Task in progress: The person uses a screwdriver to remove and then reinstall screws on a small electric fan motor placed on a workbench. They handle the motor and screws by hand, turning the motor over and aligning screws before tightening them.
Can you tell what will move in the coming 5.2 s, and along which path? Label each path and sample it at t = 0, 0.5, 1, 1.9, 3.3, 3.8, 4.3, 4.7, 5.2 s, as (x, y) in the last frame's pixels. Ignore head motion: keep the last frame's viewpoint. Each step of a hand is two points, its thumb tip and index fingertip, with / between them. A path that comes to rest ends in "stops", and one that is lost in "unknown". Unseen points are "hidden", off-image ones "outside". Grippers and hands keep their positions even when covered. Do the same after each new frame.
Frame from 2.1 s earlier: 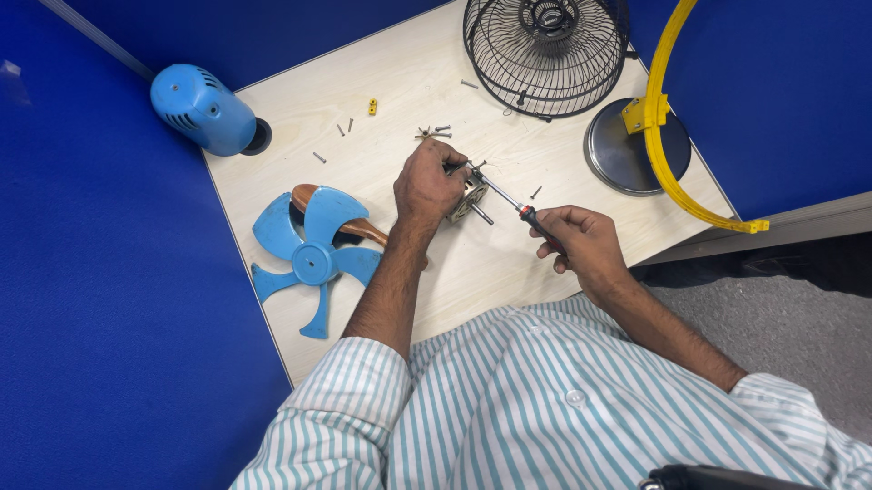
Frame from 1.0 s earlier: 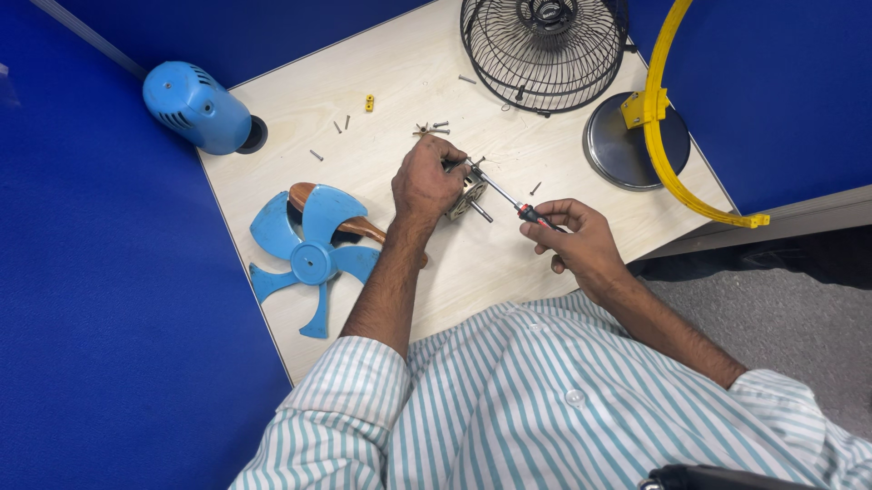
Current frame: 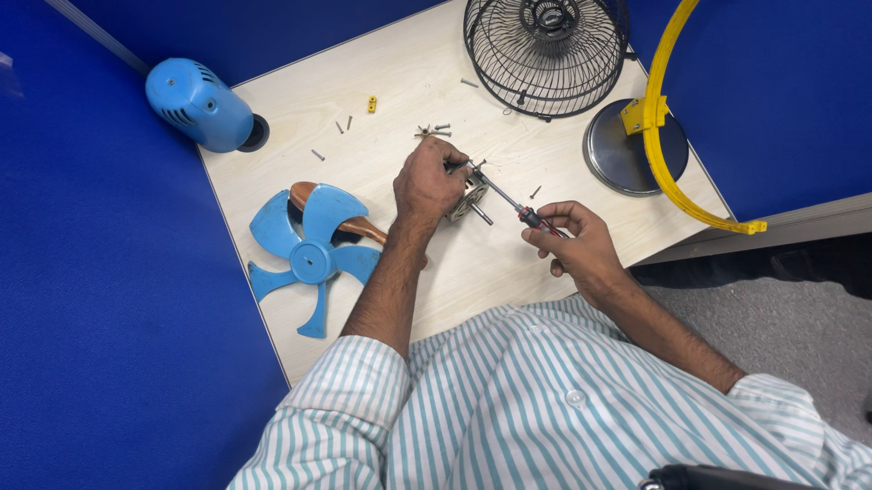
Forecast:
right hand: (528, 236)/(538, 220) (531, 237)/(539, 221) (531, 233)/(539, 222) (536, 228)/(537, 223) (538, 223)/(538, 225) (540, 221)/(535, 223) (538, 217)/(534, 226) (534, 226)/(536, 223) (527, 232)/(534, 225)

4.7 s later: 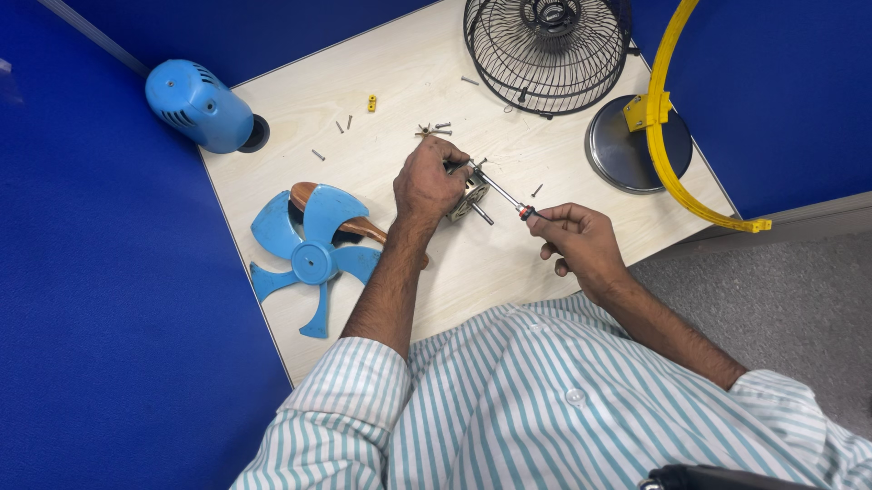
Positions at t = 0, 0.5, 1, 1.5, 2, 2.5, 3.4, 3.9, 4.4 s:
right hand: (534, 225)/(537, 222) (527, 231)/(535, 224) (528, 230)/(532, 225) (532, 228)/(537, 221) (541, 221)/(528, 233) (523, 237)/(531, 226) (522, 240)/(529, 214) (526, 229)/(526, 216) (531, 225)/(525, 222)

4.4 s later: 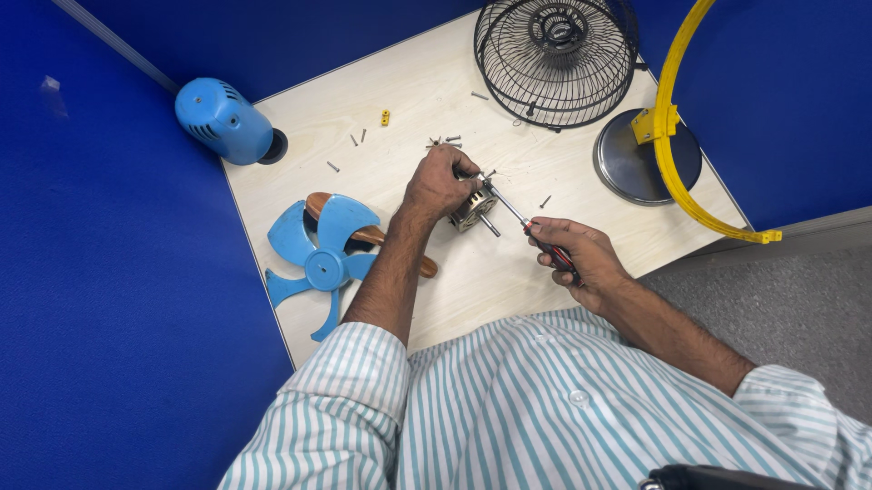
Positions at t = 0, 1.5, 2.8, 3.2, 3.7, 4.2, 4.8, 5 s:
small metal fan motor: (470, 203) (469, 201) (462, 200) (455, 195) (460, 195) (478, 203) (477, 233) (477, 234)
red and black handled screwdriver: (529, 226) (528, 224) (529, 234) (544, 224) (563, 221) (518, 210) stops
left hand: (482, 186)/(475, 178) (478, 185)/(473, 177) (470, 185)/(462, 177) (439, 187)/(423, 177) (476, 213)/(438, 187) (467, 211)/(467, 209) (463, 226)/(454, 223) (465, 225)/(456, 227)
right hand: (539, 231)/(533, 229) (531, 237)/(528, 222) (540, 238)/(530, 232) (554, 232)/(545, 226) (555, 233)/(547, 227) (498, 225)/(505, 218) (497, 235)/(501, 220) (498, 233)/(501, 224)

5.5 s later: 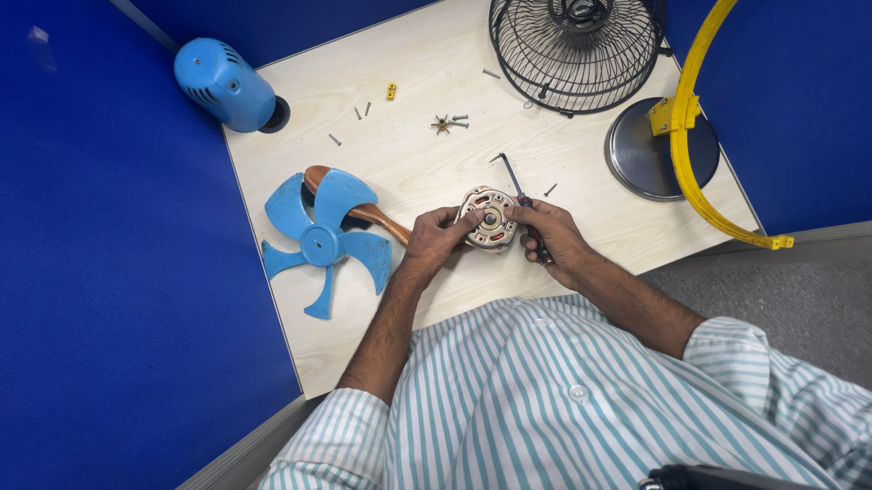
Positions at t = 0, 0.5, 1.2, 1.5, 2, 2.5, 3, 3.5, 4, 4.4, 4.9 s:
small metal fan motor: (488, 219) (488, 218) (495, 216) (494, 201) (497, 196) (489, 186) stops
red and black handled screwdriver: (525, 203) (526, 202) (530, 192) (531, 182) (555, 165) (539, 119) (527, 105) (482, 85) stops
long silver screw: (461, 125) (461, 125) (461, 125) (461, 125) (461, 125) (461, 125) (469, 98) (469, 100) (464, 92) (459, 89) (462, 111)
left hand: (477, 215)/(469, 222) (485, 212)/(478, 226) (487, 210)/(481, 220) (490, 190)/(481, 195) (477, 172)/(473, 180) (458, 130)/(456, 120) (466, 110)/(466, 97) (463, 110)/(461, 102) (463, 101)/(461, 92) (461, 95)/(456, 90) (458, 121)/(452, 118)
right hand: (509, 212)/(509, 214) (510, 213)/(509, 217) (515, 205)/(513, 210) (514, 191)/(515, 197) (540, 166)/(540, 175) (535, 136)/(543, 114) (520, 123)/(529, 93) (470, 113)/(474, 103) (470, 102)/(476, 96) (465, 99)/(466, 100) (471, 109)/(470, 124)

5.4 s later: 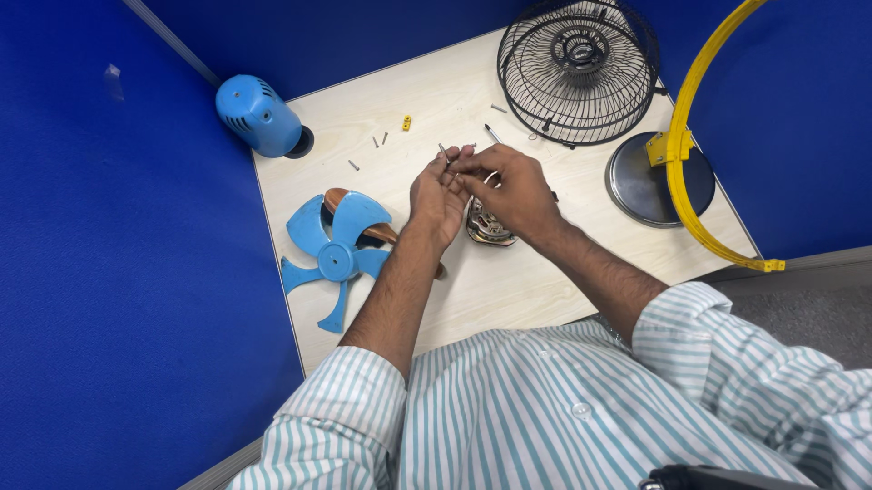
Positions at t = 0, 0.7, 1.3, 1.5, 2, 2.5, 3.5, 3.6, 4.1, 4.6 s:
small metal fan motor: (489, 223) (489, 223) (489, 223) (489, 223) (493, 213) (474, 204) (473, 210) (474, 210) (475, 212) (480, 213)
long silver screw: (444, 152) (460, 153) hidden hidden hidden hidden (488, 212) (488, 214) (488, 209) hidden
left hand: (437, 154)/(456, 150) (455, 156)/(475, 146) (426, 182)/(440, 176) (462, 181)/(461, 210) (487, 207)/(473, 221) (480, 212)/(457, 198) (488, 226)/(459, 211) (487, 226)/(460, 212) (488, 232)/(462, 213) (493, 236)/(468, 212)
right hand: (466, 184)/(461, 169) (471, 164)/(474, 159) (506, 158)/(499, 148) (524, 174)/(519, 167) (520, 185)/(519, 174) (518, 183)/(514, 170) (495, 215)/(493, 205) (493, 219)/(491, 210) (492, 214)/(494, 204) (492, 212)/(497, 195)

